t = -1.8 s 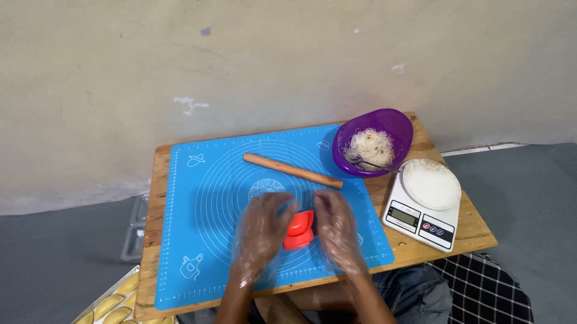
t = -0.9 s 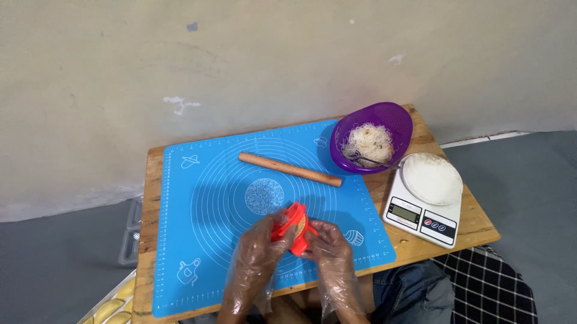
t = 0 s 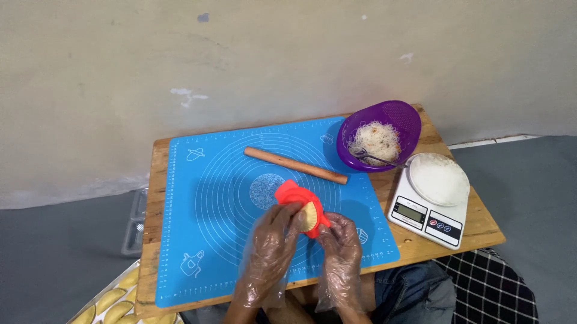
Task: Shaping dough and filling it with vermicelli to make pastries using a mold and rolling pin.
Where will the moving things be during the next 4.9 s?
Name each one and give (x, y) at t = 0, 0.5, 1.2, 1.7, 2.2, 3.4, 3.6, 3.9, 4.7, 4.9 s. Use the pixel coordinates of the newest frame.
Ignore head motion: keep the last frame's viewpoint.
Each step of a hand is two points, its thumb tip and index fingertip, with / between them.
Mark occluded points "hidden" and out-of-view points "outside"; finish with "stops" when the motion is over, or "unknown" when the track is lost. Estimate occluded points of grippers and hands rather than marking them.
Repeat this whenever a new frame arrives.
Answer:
red pastry mold: (302, 206) (301, 208) (299, 208) (315, 203) stops
half-moon pastry: (308, 216) (299, 215) (240, 238) outside outside outside stops
left hand: (302, 217)/(304, 204) (304, 222)/(300, 216) (250, 249)/(251, 233) outside outside outside outside outside outside outside

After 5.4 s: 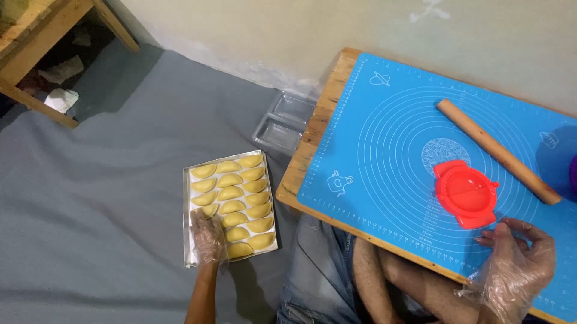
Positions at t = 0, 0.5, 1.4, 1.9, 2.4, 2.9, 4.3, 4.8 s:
left hand: (216, 220)/(198, 211) (223, 227)/(211, 207) (325, 203)/(329, 185) outside outside outside outside outside
right hand: (502, 226)/(513, 228) (504, 225)/(515, 225) outside outside outside outside outside outside

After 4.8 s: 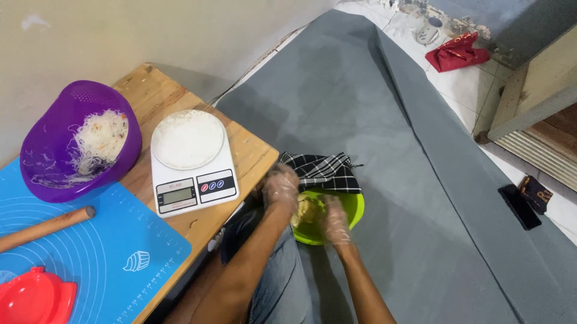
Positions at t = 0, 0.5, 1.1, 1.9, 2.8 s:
large lump of dough: (306, 211) (312, 218) (310, 215) (315, 216) (317, 222)
left hand: (284, 190)/(275, 168) (307, 208)/(305, 209) (307, 204)/(305, 204) (310, 214)/(314, 199) (313, 218)/(310, 212)
right hand: (317, 210)/(317, 196) (310, 210)/(307, 206) (304, 206)/(308, 199) (314, 209)/(312, 207) (328, 226)/(320, 220)

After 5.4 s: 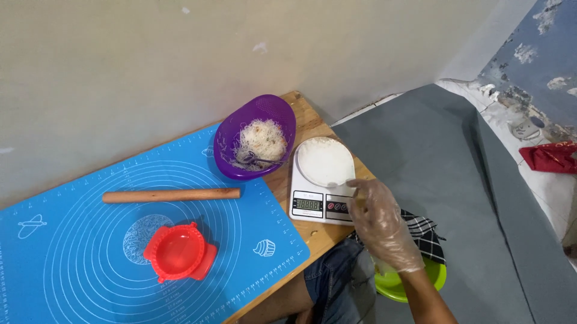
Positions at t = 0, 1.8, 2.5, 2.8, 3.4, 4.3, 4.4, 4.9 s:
large lump of dough: hidden (379, 256) (379, 256) (379, 256) (381, 246) (371, 248) stops
right hand: (353, 200)/(347, 189) (361, 174)/(361, 162) (398, 253)/(393, 248) (379, 268)/(385, 266) (389, 269)/(389, 267) (397, 268)/(391, 272) (398, 269)/(392, 274) (419, 236)/(419, 234)

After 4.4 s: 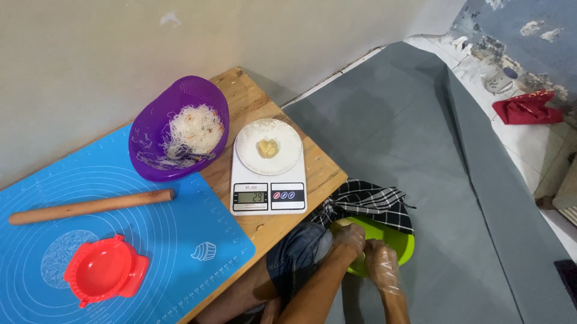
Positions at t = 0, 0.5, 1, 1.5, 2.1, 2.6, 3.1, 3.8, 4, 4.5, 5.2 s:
small pinch of dough: hidden (374, 213) (288, 154) (276, 152) (280, 150) (280, 150) (286, 144) (286, 183) (270, 187) hidden hidden
left hand: (358, 256)/(354, 241) (361, 257)/(358, 243) (359, 245)/(355, 234) (326, 246)/(323, 239) (330, 249)/(328, 246) (360, 237)/(358, 238) (384, 222)/(385, 224) (287, 191)/(286, 176) (267, 197)/(266, 181) (203, 220)/(200, 210) (194, 228)/(192, 217)
right hand: (369, 245)/(365, 251) (374, 218)/(374, 215) (288, 159)/(287, 147) (283, 152)/(277, 145) (302, 142)/(300, 139) (294, 149)/(296, 143) (288, 155)/(290, 156) (284, 191)/(286, 190) (272, 185)/(274, 186) (293, 157)/(284, 149) (286, 152)/(286, 141)

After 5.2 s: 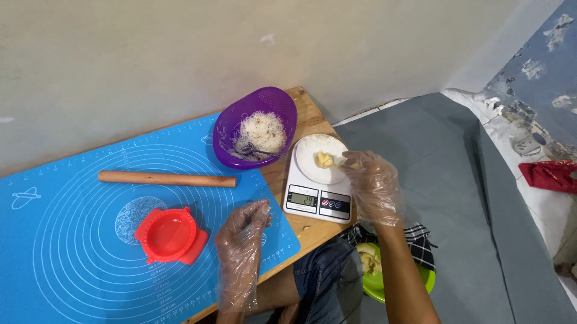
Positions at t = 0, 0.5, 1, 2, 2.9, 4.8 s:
black checkered cloth: (417, 243) (417, 243) (417, 243) (417, 243) (412, 235) (379, 268)
small pinch of dough: hidden (266, 208) (369, 266) hidden hidden hidden
left hand: (266, 211)/(264, 202) (267, 216)/(264, 197) (364, 266)/(360, 242) (365, 249)/(366, 240) (389, 253)/(384, 231) unknown
right hand: (342, 165)/(344, 156) (361, 164)/(360, 154) (369, 276)/(367, 258) (397, 252)/(393, 251) (442, 248)/(445, 248) (342, 172)/(318, 162)

